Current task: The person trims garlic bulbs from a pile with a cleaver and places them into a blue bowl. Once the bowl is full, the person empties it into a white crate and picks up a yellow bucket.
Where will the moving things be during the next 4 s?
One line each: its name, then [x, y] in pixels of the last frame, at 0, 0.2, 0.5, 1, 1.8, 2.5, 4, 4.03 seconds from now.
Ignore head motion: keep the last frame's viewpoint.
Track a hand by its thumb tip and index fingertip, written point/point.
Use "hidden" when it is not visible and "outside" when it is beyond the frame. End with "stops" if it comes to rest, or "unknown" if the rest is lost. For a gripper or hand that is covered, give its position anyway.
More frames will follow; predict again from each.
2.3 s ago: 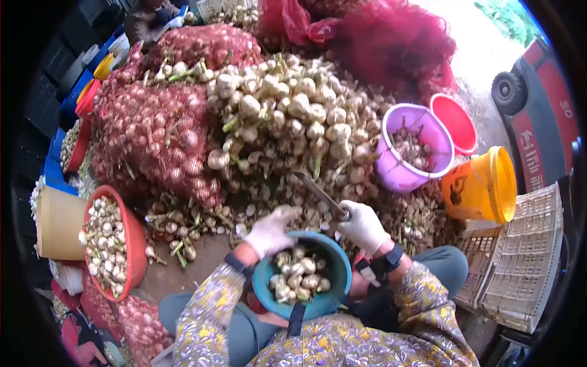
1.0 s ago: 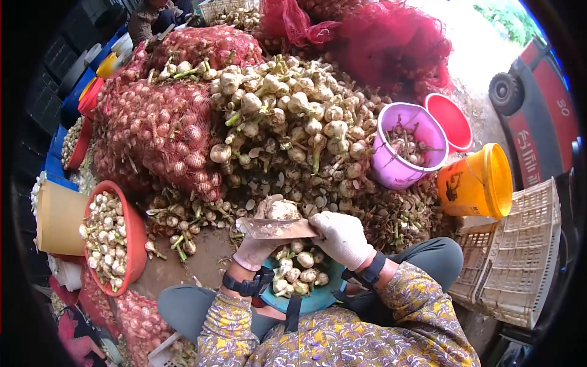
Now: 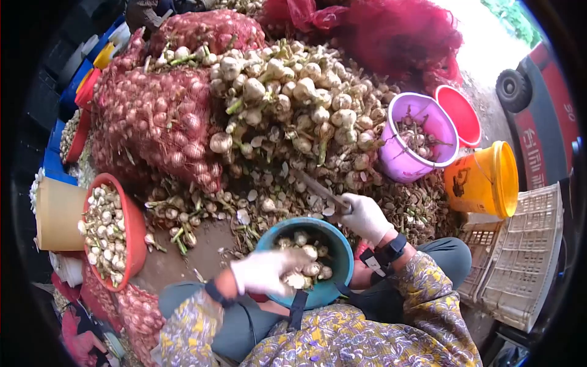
cleaver: [320, 190] [320, 179] [324, 176] [329, 166] [362, 153] [359, 159] [313, 212] [312, 209]
garlic bulb: hidden hidden hidden [318, 211] [335, 197] [337, 209] hidden hidden
left hand: [292, 291]/[309, 263] [299, 205]/[298, 185] [302, 193]/[297, 191] [317, 210]/[311, 197] [288, 189]/[292, 191] [331, 231]/[321, 184] [279, 277]/[293, 273] [280, 279]/[294, 267]
right hand: [337, 217]/[340, 209] [336, 209]/[339, 199] [338, 203]/[342, 194] [321, 200]/[320, 195] [347, 189]/[340, 184] [346, 195]/[339, 197] [334, 231]/[335, 220] [333, 229]/[335, 218]

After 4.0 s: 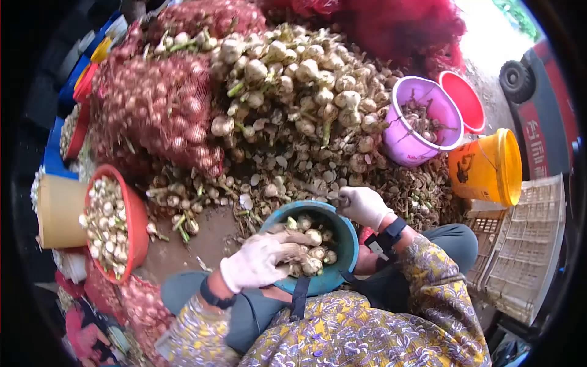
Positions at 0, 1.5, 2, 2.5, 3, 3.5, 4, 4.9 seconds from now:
cleaver: [316, 191] [292, 221] [312, 200] [336, 161] [332, 138] [295, 217] [309, 208] [311, 173]
garlic bulb: [271, 190] [300, 204] [311, 229] hidden hidden hidden hidden hidden
garlic bulb: hidden hidden hidden hidden [313, 183] [299, 195] [298, 203] hidden
left hand: [285, 262]/[300, 250] [303, 215]/[299, 201] [314, 251]/[320, 240] [297, 123]/[288, 116] [314, 202]/[304, 173] [302, 211]/[297, 189] [311, 217]/[300, 195] [236, 121]/[228, 119]
right hand: [339, 212]/[340, 200] [327, 222]/[330, 216] [332, 219]/[334, 209] [348, 190]/[354, 179] [319, 179]/[322, 168] [329, 223]/[332, 212] [332, 211]/[332, 204] [324, 202]/[333, 190]

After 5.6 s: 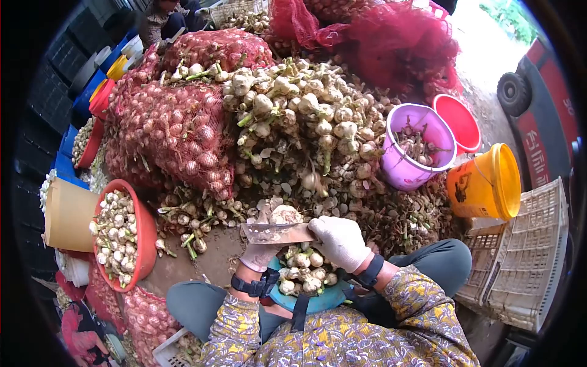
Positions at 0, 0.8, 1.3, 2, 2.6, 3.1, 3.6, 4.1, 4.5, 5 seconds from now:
cleaver: [280, 233] [313, 197] [286, 242] [325, 200] [343, 172] [306, 195] [292, 243] [325, 198] [310, 201] [321, 202]
large garlic bulb: [310, 181] [310, 181] [310, 181] [310, 181] [317, 192] [294, 223] [287, 227] [284, 244] [270, 240] hidden
left hand: [292, 233]/[282, 204] [295, 239]/[283, 211] [293, 250]/[282, 220] [299, 259]/[305, 234] [294, 209]/[295, 200] [309, 239]/[294, 205] [296, 245]/[289, 221] [298, 259]/[283, 218] [286, 260]/[274, 222] [302, 267]/[306, 242]
right hand: [313, 237]/[315, 232] [330, 220]/[335, 214] [316, 242]/[315, 236] [339, 224]/[340, 213] [328, 199]/[330, 195] [308, 226]/[314, 220] [319, 243]/[321, 236] [343, 215]/[344, 212] [333, 216]/[337, 213] [335, 226]/[342, 218]

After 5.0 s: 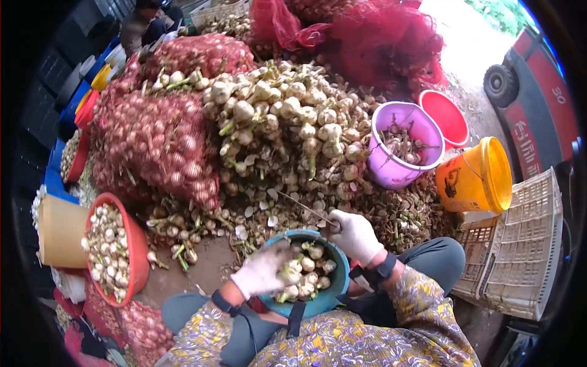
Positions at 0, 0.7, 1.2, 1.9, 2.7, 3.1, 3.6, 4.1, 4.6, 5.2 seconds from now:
cleaver: [307, 209] [302, 196] [275, 235] [311, 199] [326, 174] [383, 157] [361, 166] [350, 177] [368, 161] [299, 193]
garlic bulb: hidden [288, 191] [276, 217] hidden hidden hidden hidden hidden hidden hidden
garlic bulb: hidden hidden hidden hidden hidden [343, 251] [340, 236] [336, 218] [331, 197] [286, 238]
left hand: [292, 275]/[295, 250] [295, 216]/[290, 200] [286, 233]/[277, 210] [292, 261]/[298, 233] [308, 215]/[302, 202] [336, 231]/[333, 220] [355, 251]/[353, 245] [359, 241]/[360, 236] [319, 197]/[319, 191] [300, 257]/[286, 227]
right hand: [323, 233]/[330, 225] [323, 215]/[328, 208] [313, 232]/[315, 230] [333, 223]/[334, 215] [328, 206]/[333, 201] [369, 195]/[374, 189] [367, 194]/[372, 189] [366, 204]/[369, 192] [350, 190]/[349, 189] [290, 233]/[290, 224]

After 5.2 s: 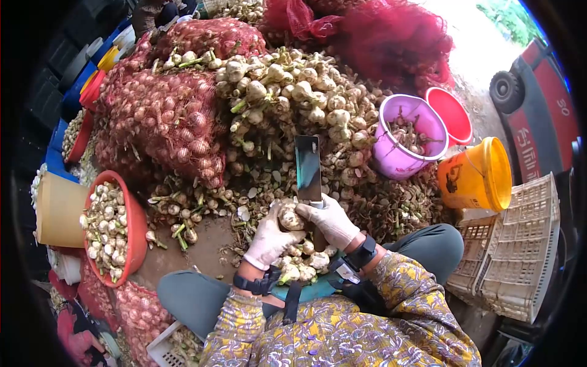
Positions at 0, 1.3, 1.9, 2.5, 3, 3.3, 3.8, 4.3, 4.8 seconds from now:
cleaver: [308, 170] [316, 207] [313, 172] [282, 209] [307, 181] [322, 186] [319, 168] [296, 197] [295, 209]
garlic bulb: hidden hidden [289, 176] [282, 198] [280, 209] hidden hidden hidden hidden
garlic bulb: hidden hidden hidden hidden hidden hidden hidden [297, 185] [287, 200]
left hand: [305, 234]/[293, 203] [294, 277]/[306, 264] [295, 182]/[289, 169] [294, 208]/[289, 191] [297, 224]/[288, 202] [291, 260]/[301, 242] [293, 193]/[286, 190] [300, 194]/[303, 184] [291, 214]/[289, 199]
right hand: [298, 209]/[298, 201] [334, 220]/[333, 212] [324, 196]/[329, 189] [314, 219]/[319, 212] [327, 198]/[329, 197] [339, 208]/[339, 202] [329, 193]/[332, 187] [319, 208]/[325, 203] [318, 209]/[318, 206]

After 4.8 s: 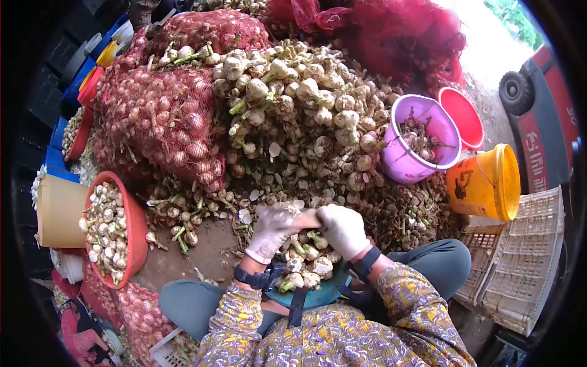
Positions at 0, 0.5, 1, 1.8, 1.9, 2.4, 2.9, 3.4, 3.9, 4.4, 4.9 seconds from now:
cleaver: [299, 221] [320, 204] [325, 190] [299, 215] [318, 191] [313, 196] [307, 194] [309, 193] [301, 190] [309, 173] [414, 129]
garlic bulb: hidden hidden hidden [286, 205] [286, 222] [278, 245] stops
garlic bulb: hidden hidden hidden hidden hidden hidden hidden hidden [272, 184] [303, 204] hidden
green string: hidden hidden hidden hidden hidden hidden [266, 190] [263, 185] [258, 178] [273, 180] [270, 186]
left hand: [295, 226]/[292, 210] [292, 277]/[306, 252] [309, 184]/[305, 184] [299, 228]/[293, 205] [304, 242]/[292, 211] [282, 229]/[278, 205] [268, 198]/[265, 187] [271, 189]/[268, 184] [270, 193]/[272, 175] [304, 222]/[306, 193] [255, 194]/[253, 185]
right hand: [323, 221]/[323, 218] [333, 227]/[336, 215] [333, 209]/[338, 200] [322, 218]/[325, 215] [336, 211]/[339, 209] [330, 222]/[335, 211] [322, 217]/[326, 204] [323, 218]/[329, 208] [318, 211]/[323, 204] [308, 208]/[313, 196] [399, 162]/[407, 153]

